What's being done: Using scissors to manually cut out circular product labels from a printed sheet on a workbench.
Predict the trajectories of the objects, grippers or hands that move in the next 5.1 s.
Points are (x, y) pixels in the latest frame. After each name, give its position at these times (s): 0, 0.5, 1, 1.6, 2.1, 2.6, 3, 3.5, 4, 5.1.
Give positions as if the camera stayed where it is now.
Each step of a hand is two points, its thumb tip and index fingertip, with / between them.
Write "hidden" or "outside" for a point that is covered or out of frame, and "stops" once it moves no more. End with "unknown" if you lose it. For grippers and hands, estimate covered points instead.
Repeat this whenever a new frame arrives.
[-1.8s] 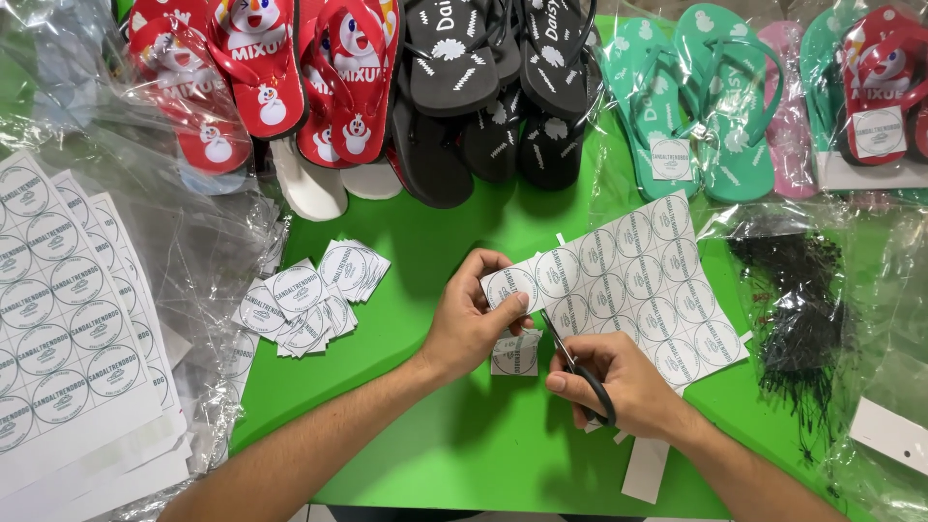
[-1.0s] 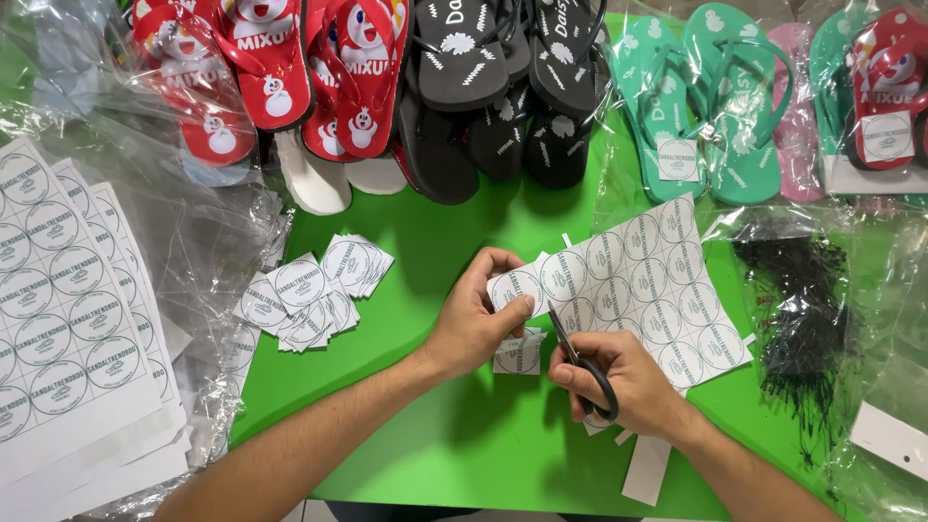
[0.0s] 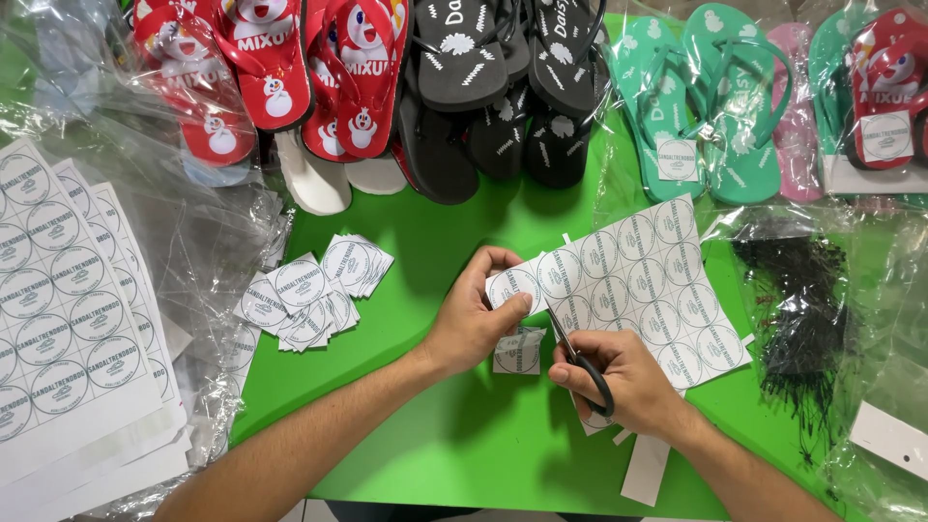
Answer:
printed label sheet: (641, 299) (642, 302) (643, 304) (643, 305) (644, 305) (645, 306) (644, 307) (645, 308) (646, 311) (651, 318)
small square paper label: (515, 289) (518, 294) (518, 297) (520, 298) (522, 300) (522, 302) (522, 301) (523, 305) stops
left hand: (527, 296)/(520, 272) (531, 300)/(522, 274) (535, 305)/(525, 277) (534, 306)/(526, 279) (536, 309)/(529, 282) (537, 310)/(529, 283) (537, 311)/(529, 284) (537, 312)/(533, 283) (539, 315)/(535, 284) (542, 318)/(536, 283)

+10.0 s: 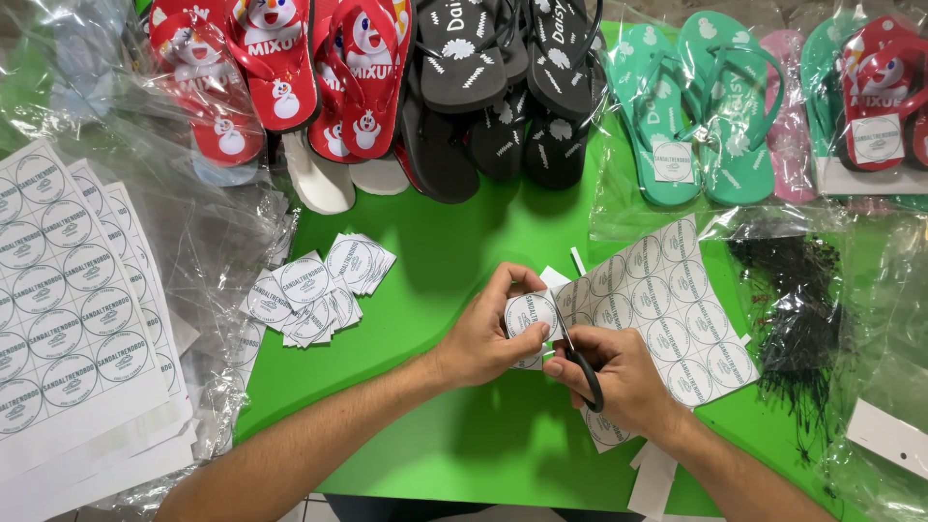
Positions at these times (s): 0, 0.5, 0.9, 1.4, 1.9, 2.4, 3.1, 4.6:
black-handled scissors: (574, 354) (575, 354) (574, 352) (586, 337) (593, 339) (595, 342) (609, 341) (569, 375)
printed label sheet: (648, 318) (649, 318) (648, 322) (647, 328) (647, 328) (646, 334) (651, 227) (578, 224)
small square paper label: (532, 316) (533, 316) (532, 318) (512, 306) (510, 339) (509, 373) stops
left hand: (546, 327)/(539, 291) (546, 328)/(539, 294) (545, 330)/(538, 292) (522, 308)/(522, 282) (532, 305)/(530, 275) (543, 305)/(552, 276) (506, 281)/(510, 257) (534, 292)/(530, 271)
right hand: (546, 367)/(567, 375) (545, 367)/(564, 375) (545, 363)/(565, 374) (558, 349)/(562, 352) (566, 353)/(565, 351) (567, 357)/(564, 353) (571, 344)/(573, 349) (548, 391)/(554, 406)

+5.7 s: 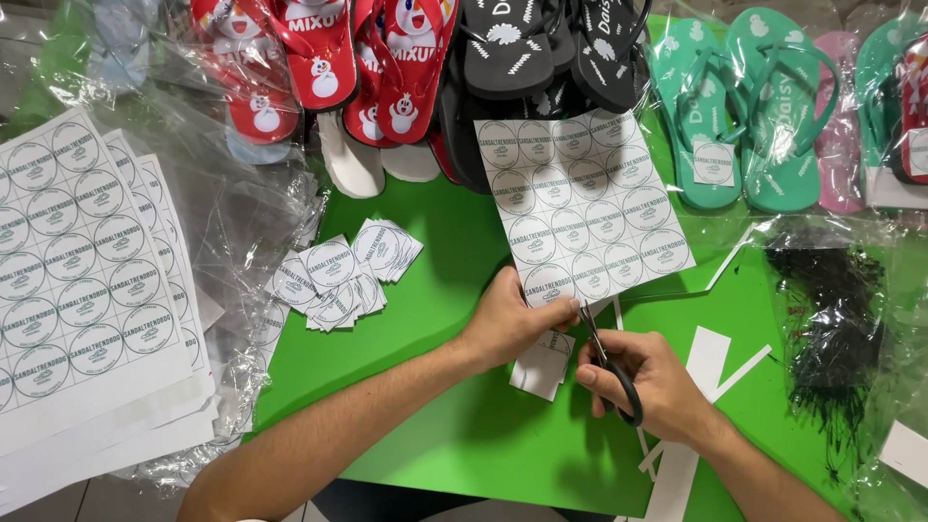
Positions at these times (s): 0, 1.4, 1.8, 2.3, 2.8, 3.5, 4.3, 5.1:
left hand: (575, 304)/(572, 318) (584, 308)/(577, 311) (584, 309)/(579, 310) (562, 291)/(544, 300) (563, 293)/(542, 309) (567, 293)/(541, 310) (568, 297)/(547, 311) (570, 301)/(548, 317)

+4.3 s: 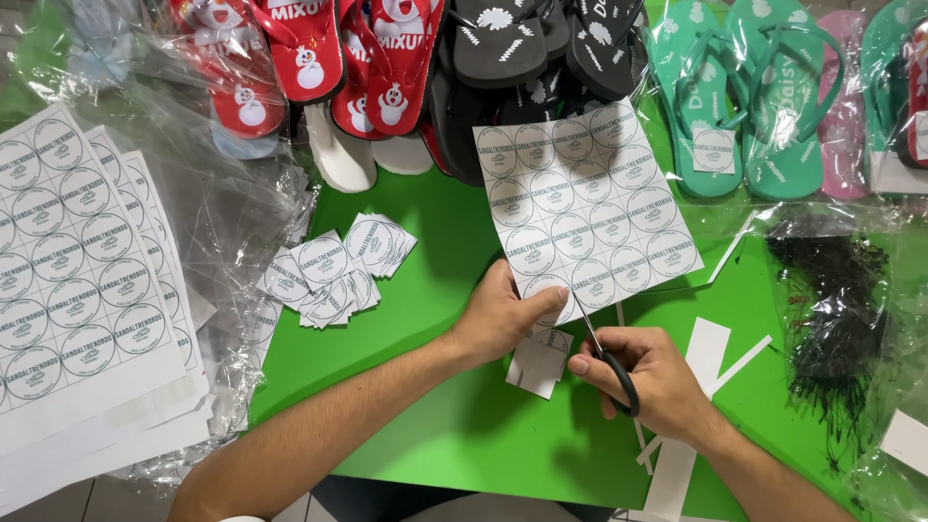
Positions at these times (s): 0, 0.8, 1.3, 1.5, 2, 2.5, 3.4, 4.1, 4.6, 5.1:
printed label sheet: (586, 204) (587, 210) (588, 211) (588, 211) (590, 215) (592, 218) stops
left hand: (564, 291)/(543, 306) (566, 295)/(544, 312) (569, 298)/(540, 316) (568, 298)/(542, 314) (569, 303)/(539, 316) (570, 304)/(550, 316) (572, 307)/(554, 317) stops

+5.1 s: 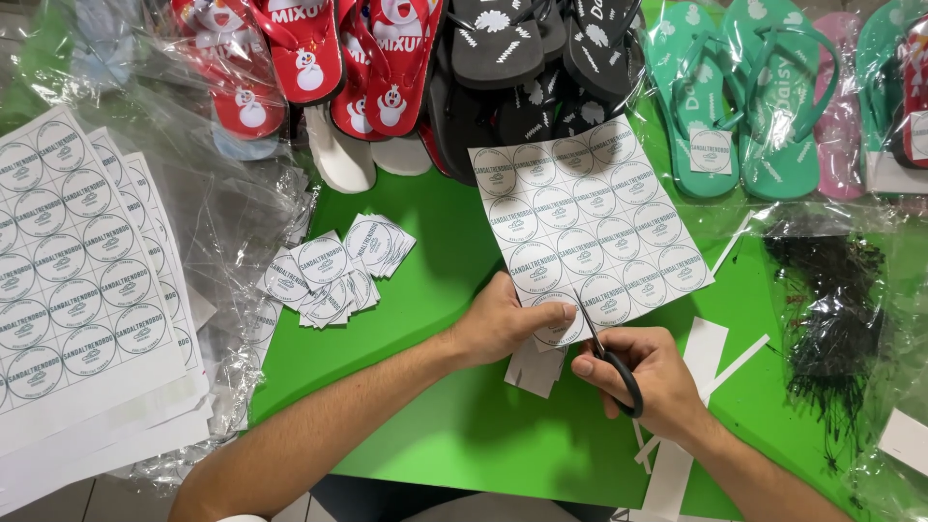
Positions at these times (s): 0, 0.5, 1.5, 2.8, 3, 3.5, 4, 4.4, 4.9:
black-handled scissors: (602, 352) (602, 351) (603, 350) (610, 373) (612, 367) (653, 335) (667, 320) (597, 394) (585, 370)
printed label sheet: (589, 225) (578, 228) (577, 229) (573, 231) (559, 228) (521, 238) (554, 220) (533, 212) (528, 199)
left hand: (572, 308)/(559, 320) (570, 310)/(564, 319) (572, 312)/(568, 315) (550, 287)/(531, 301) (555, 291)/(557, 290) (570, 312)/(566, 309) (570, 302)/(569, 327) (568, 297)/(546, 334) (559, 281)/(574, 302)
right hand: (572, 361)/(589, 381) (573, 365)/(584, 372) (576, 361)/(585, 370) (566, 372)/(582, 383) (575, 379)/(581, 374) (612, 338)/(617, 340) (629, 315)/(627, 314) (565, 412)/(574, 404) (562, 365)/(557, 384)

